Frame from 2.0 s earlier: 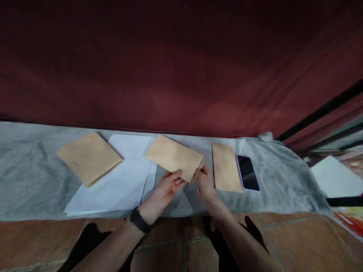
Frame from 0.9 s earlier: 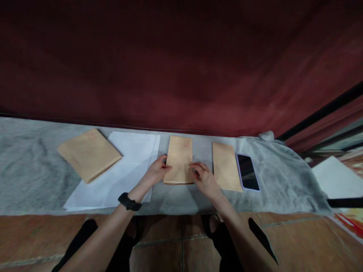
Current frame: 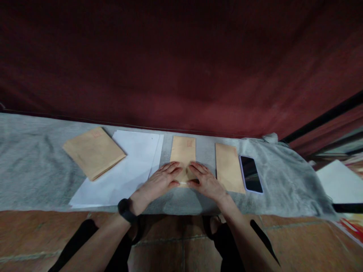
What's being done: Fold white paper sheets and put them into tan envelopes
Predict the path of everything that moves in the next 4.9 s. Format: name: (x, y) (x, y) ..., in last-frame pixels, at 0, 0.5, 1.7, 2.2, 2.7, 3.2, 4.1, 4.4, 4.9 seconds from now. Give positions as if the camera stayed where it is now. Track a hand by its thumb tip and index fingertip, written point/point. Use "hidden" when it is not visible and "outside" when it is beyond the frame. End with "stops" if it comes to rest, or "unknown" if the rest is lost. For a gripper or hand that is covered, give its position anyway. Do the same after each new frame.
left hand: (177, 182)/(183, 171) (184, 179)/(187, 166) (185, 197)/(190, 177) (181, 194)/(190, 177) (176, 184)/(185, 178) (170, 177)/(176, 179) (172, 186)/(179, 181) (172, 189)/(179, 180) (172, 181)/(177, 170)
right hand: (191, 183)/(187, 167) (188, 169)/(188, 158) (184, 150)/(184, 140) (180, 156)/(181, 146) (178, 169)/(177, 157) (178, 181)/(175, 169) (183, 174)/(181, 162) (184, 188)/(181, 172) (187, 180)/(181, 171)

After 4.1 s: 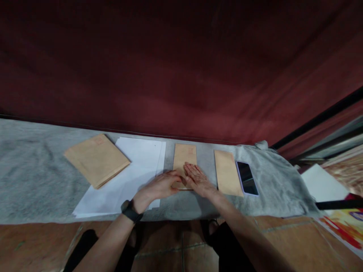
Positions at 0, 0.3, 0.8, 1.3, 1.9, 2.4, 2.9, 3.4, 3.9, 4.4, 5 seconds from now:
tan envelope: (185, 165) (186, 166) (186, 165) (187, 163) (187, 157) (189, 168) stops
left hand: (177, 191)/(183, 186) (177, 194)/(183, 186) (176, 187)/(180, 175) (184, 181)/(179, 165) (195, 181)/(192, 174) (185, 188)/(179, 173) (178, 181)/(177, 174) (193, 173)/(193, 165) (197, 163)/(198, 154) (197, 185)/(200, 167) (210, 211)/(208, 188)
right hand: (186, 179)/(184, 168) (187, 193)/(184, 177) (191, 185)/(185, 176) (183, 190)/(182, 175) (201, 169)/(192, 165) (200, 182)/(199, 170) (188, 186)/(189, 172) (184, 196)/(181, 190) (192, 179)/(191, 193) (197, 181)/(201, 195) (202, 167)/(195, 168)

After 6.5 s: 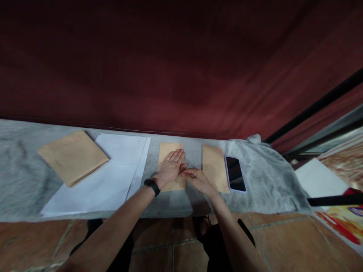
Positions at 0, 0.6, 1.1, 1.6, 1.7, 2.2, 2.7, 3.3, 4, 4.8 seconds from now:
tan envelope: (172, 165) (171, 166) (170, 167) (171, 167) (171, 167) (170, 167) (170, 166) (171, 165) (169, 162) (162, 148)
left hand: (184, 165)/(185, 155) (188, 191)/(189, 174) (191, 211)/(188, 185) (191, 222)/(188, 191) (191, 222)/(188, 191) (191, 221)/(184, 192) (182, 215)/(177, 189) (176, 192)/(174, 177) (178, 187)/(180, 176) (152, 166)/(146, 163)
right hand: (182, 176)/(179, 179) (187, 165)/(184, 170) (180, 171)/(176, 164) (181, 172)/(180, 161) (181, 172)/(181, 161) (182, 173)/(182, 161) (178, 180)/(179, 166) (182, 177)/(184, 165) (185, 167)/(183, 168) (181, 165)/(174, 170)

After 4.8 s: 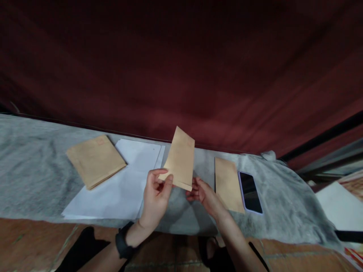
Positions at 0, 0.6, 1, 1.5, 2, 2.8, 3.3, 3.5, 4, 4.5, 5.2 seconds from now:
tan envelope: (180, 159) (186, 175) (185, 174) (185, 174) (185, 176) (186, 174) (186, 174) (188, 172) (198, 170) (187, 174) (186, 174)
left hand: (172, 177)/(166, 173) (179, 191)/(176, 193) (172, 195)/(174, 190) (195, 182)/(194, 173) (195, 173)/(197, 164) (189, 199)/(194, 186) (180, 189)/(176, 169) (184, 182)/(175, 166) (194, 190)/(192, 181) (176, 189)/(176, 174) (194, 173)/(197, 165)
right hand: (198, 178)/(189, 181) (196, 193)/(200, 176) (184, 198)/(184, 182) (183, 198)/(184, 184) (190, 193)/(183, 191) (194, 194)/(193, 181) (186, 199)/(194, 180) (185, 200)/(194, 179) (194, 185)/(188, 180) (194, 192)/(191, 178) (200, 192)/(191, 191)

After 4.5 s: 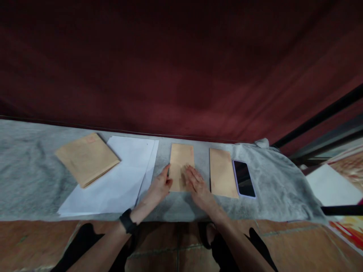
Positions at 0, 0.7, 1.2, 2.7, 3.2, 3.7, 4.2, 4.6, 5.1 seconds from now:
tan envelope: (181, 166) (181, 167) (182, 167) (182, 168) (181, 170) (202, 170) (222, 169) stops
left hand: (172, 182)/(171, 167) (188, 166)/(192, 157) (192, 174)/(196, 163) (176, 182)/(174, 171) (172, 176)/(173, 171) (187, 176)/(184, 163) (191, 178)/(191, 175) (185, 177)/(187, 174) (156, 173)/(154, 164)
right hand: (189, 183)/(186, 170) (195, 182)/(187, 183) (197, 178)/(191, 181) (199, 177)/(194, 173) (196, 177)/(193, 175) unknown

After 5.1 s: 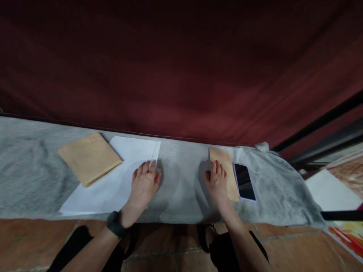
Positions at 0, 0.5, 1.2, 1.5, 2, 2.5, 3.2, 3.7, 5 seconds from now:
white paper sheet: (130, 173) (127, 173) (127, 173) (127, 172) (121, 173) (151, 184) (180, 179) stops
left hand: (158, 174)/(156, 165) (143, 175)/(142, 174) (143, 174)/(142, 171) (140, 175)/(143, 171) (135, 171)/(136, 175) (177, 182)/(179, 186) (183, 190)/(182, 175) (182, 190)/(186, 174) (174, 198)/(176, 180)
right hand: (208, 174)/(211, 162) (194, 176)/(191, 166) (175, 181)/(169, 176) (160, 186)/(155, 180) (159, 184)/(153, 180) (177, 172)/(175, 172) (198, 170)/(201, 160) (174, 179)/(173, 169) (179, 197)/(183, 179)

